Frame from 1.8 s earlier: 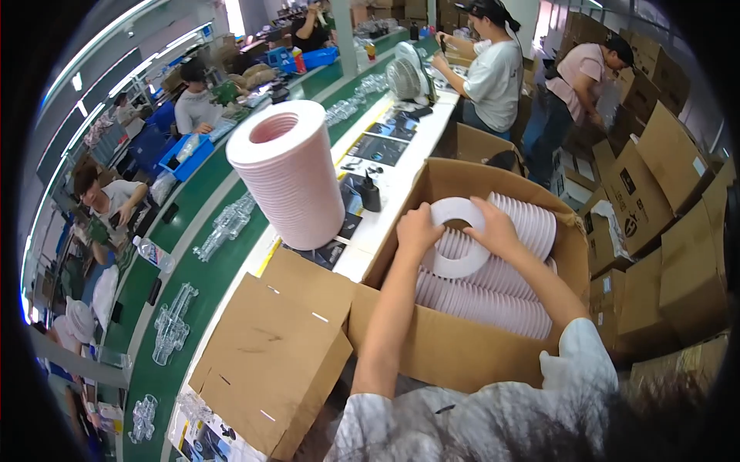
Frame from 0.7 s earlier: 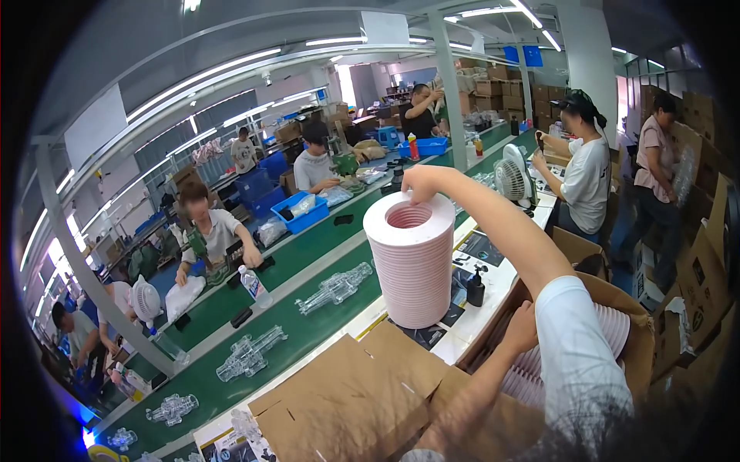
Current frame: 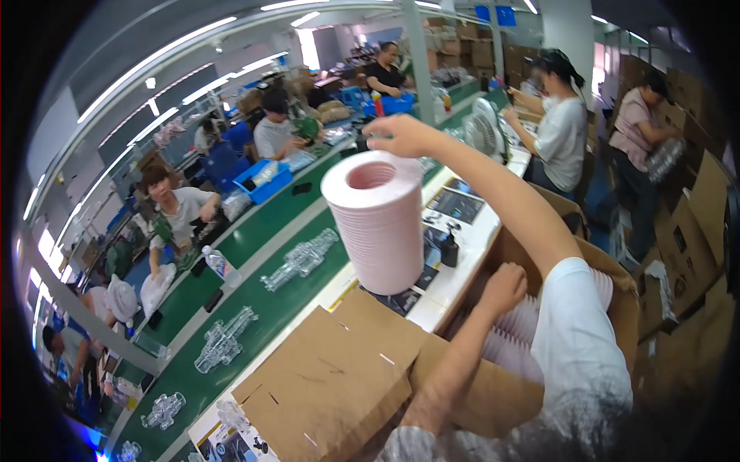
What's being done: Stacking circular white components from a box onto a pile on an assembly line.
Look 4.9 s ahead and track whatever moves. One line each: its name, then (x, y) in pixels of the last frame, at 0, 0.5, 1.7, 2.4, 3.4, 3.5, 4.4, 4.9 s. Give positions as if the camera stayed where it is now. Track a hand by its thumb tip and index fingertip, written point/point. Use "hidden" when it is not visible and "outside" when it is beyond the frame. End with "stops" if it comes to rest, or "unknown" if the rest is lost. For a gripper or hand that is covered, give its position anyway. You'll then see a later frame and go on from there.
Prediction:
white flat ring: hidden hidden hidden hidden (608, 307) (612, 302) (549, 315) (527, 336)
left hand: (520, 278)/(517, 275) (379, 436)/(362, 404) outside (497, 396)/(492, 348) (519, 321)/(516, 309) (521, 318)/(520, 305) (538, 302)/(523, 293) (489, 247)/(490, 243)
right hand: (369, 151)/(363, 139) (582, 311)/(577, 311) (559, 318)/(555, 319) (578, 312)/(577, 307) (622, 294)/(625, 290) (629, 293)/(633, 287) (582, 311)/(560, 306) (545, 345)/(544, 341)

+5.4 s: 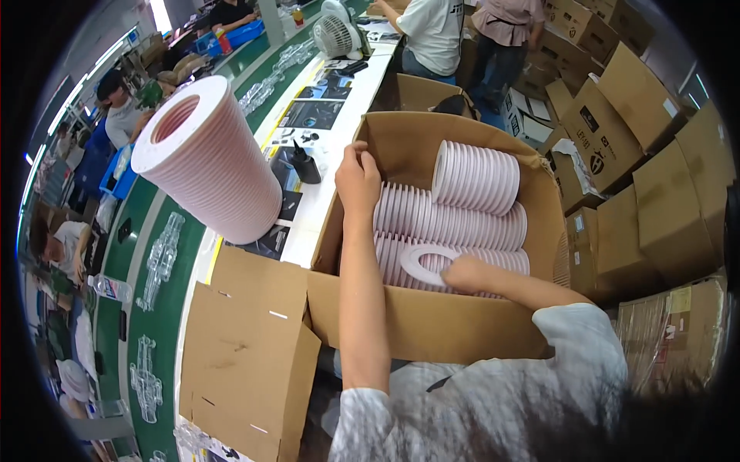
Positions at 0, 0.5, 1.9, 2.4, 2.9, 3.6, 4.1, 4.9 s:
white flat ring: (432, 264) (420, 243) (181, 72) (183, 115) (180, 122) (185, 117) (178, 119) (178, 119)
left hand: (364, 155)/(366, 150) (387, 161)/(387, 155) (402, 165)/(392, 148) (416, 170)/(405, 150) (408, 167)/(404, 152) (410, 172)/(408, 155) (411, 171)/(407, 158) (408, 182)/(405, 181)
right hand: (454, 268)/(453, 266) (454, 256)/(454, 253) (216, 59)/(244, 40) (203, 96)/(218, 77) (197, 105)/(214, 87) (205, 105)/(216, 87) (199, 76)/(214, 57) (519, 190)/(522, 186)

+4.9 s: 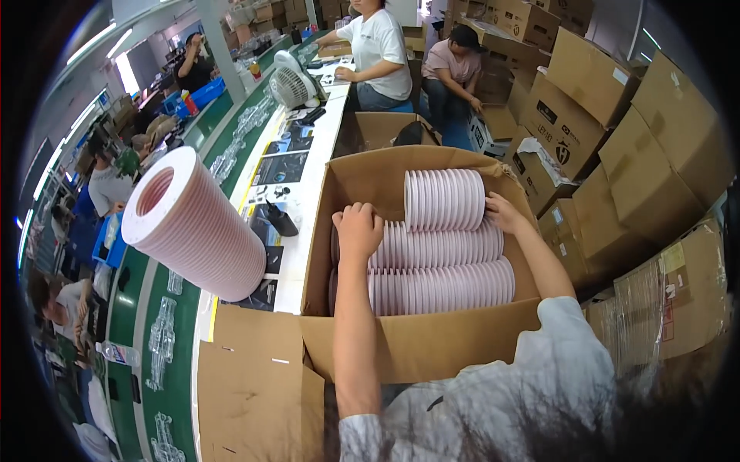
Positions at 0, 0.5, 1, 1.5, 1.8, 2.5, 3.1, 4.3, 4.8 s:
white flat ring: (481, 199) (495, 193) (424, 212) (408, 225) (420, 253) (420, 240) (412, 244) (342, 101) (170, 169)
left hand: (374, 216)/(372, 215) (390, 217)/(388, 213) (419, 231)/(418, 229) (379, 202)/(394, 220) (405, 226)/(405, 239) (390, 210)/(384, 210) (354, 202)/(339, 187) (370, 195)/(341, 184) (374, 219)/(364, 206)
right hand: (485, 197)/(488, 193) (504, 175)/(504, 175) (447, 209)/(437, 199) (450, 212)/(456, 192) (430, 249)/(429, 237) (435, 240)/(431, 238) (440, 274)/(429, 267) (365, 71)/(348, 44) (164, 155)/(151, 149)

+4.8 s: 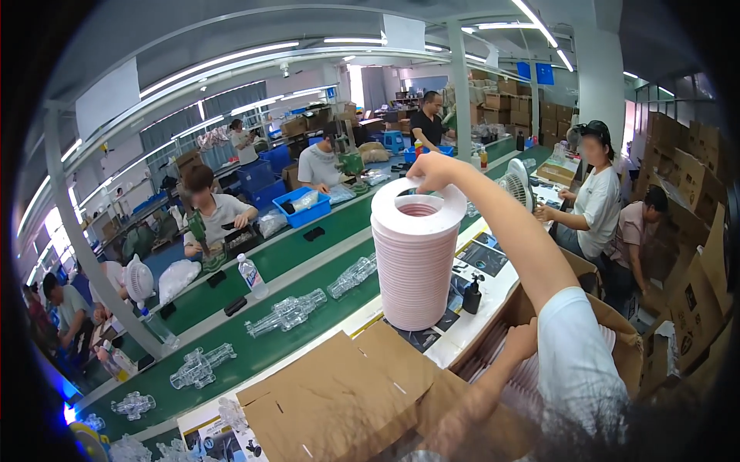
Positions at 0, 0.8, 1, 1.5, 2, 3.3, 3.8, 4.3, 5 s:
white flat ring: (419, 204) (413, 214) (411, 211) (434, 213) (415, 211) stops
white flat ring: hidden hidden hidden hidden (561, 334) (537, 371) (549, 344) (545, 345) (521, 390)
left hand: (529, 336)/(527, 322) (533, 315)/(529, 301) (535, 320)/(532, 306) (540, 335)/(540, 329) (525, 348)/(521, 347) (540, 357)/(546, 339) (536, 336)/(519, 336) (533, 338)/(517, 331) (513, 299)/(511, 293)
right hand: (421, 192)/(411, 179) (413, 207)/(400, 193) (416, 206)/(402, 190) (434, 210)/(416, 174) (568, 323)/(573, 320) (559, 352)/(560, 357) (578, 350)/(557, 345) (568, 343)/(557, 339) (534, 401)/(526, 398)

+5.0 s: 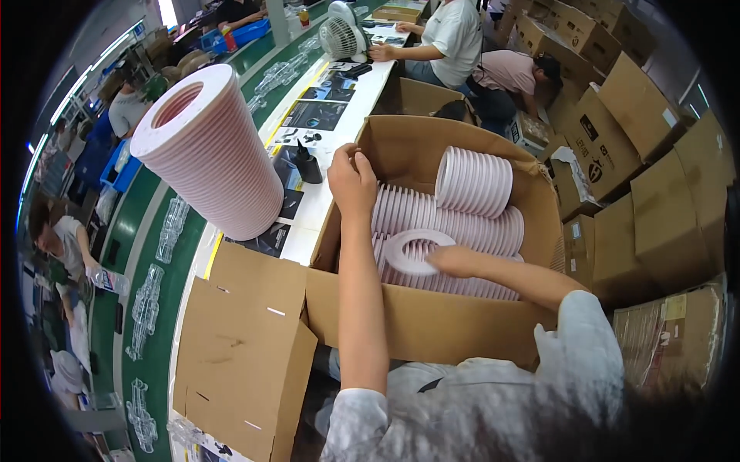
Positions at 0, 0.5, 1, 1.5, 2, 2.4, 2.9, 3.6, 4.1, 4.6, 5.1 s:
white flat ring: (419, 251) (403, 207) (409, 196) (422, 168) (410, 165) (390, 47) (206, 85) (194, 104) (189, 110) (186, 110) (180, 116)
left hand: (359, 155)/(356, 148) (360, 160)/(357, 154) (361, 162)/(350, 148) (397, 166)/(361, 146) (394, 165)/(372, 163) (402, 158)/(376, 141) (410, 171)/(394, 161) (406, 177)/(396, 165) (404, 178)/(394, 166) (249, 174)/(262, 168) (122, 156)/(149, 124)
right hand: (439, 259)/(428, 258) (422, 226)/(413, 224) (415, 199)/(410, 195) (447, 174)/(436, 161) (427, 165)/(435, 145) (397, 33)/(388, 13) (209, 71)/(202, 61) (201, 91)/(200, 76) (205, 100)/(195, 80) (256, 43)/(248, 54) (236, 66)/(219, 81)

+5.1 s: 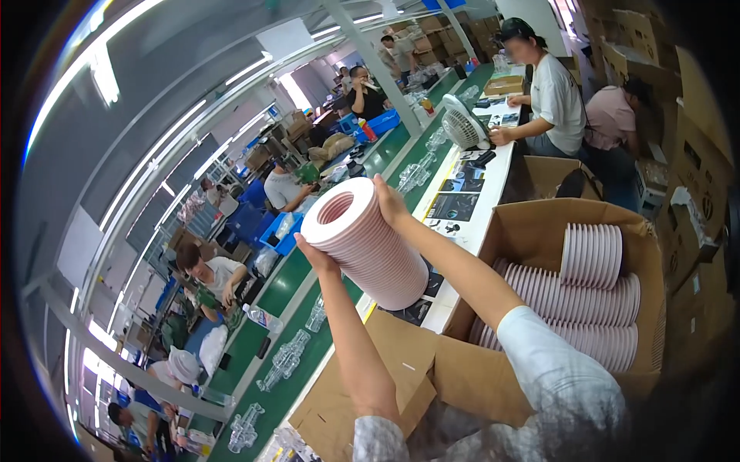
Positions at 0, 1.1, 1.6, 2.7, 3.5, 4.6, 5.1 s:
white flat ring: hidden hidden hidden hidden (622, 261) (549, 285) (530, 275)
left hand: (291, 235)/(311, 213) (310, 252)/(326, 233) (287, 234)/(309, 212) (569, 260)/(563, 253) (532, 288)/(527, 272) (540, 272)/(526, 257) (489, 260)/(485, 260)
right hand: (376, 174)/(365, 182) (399, 215)/(390, 210) (379, 174)/(360, 180) (585, 241)/(561, 245) (620, 258)/(624, 266) (565, 290)/(561, 284) (544, 283)/(544, 281)

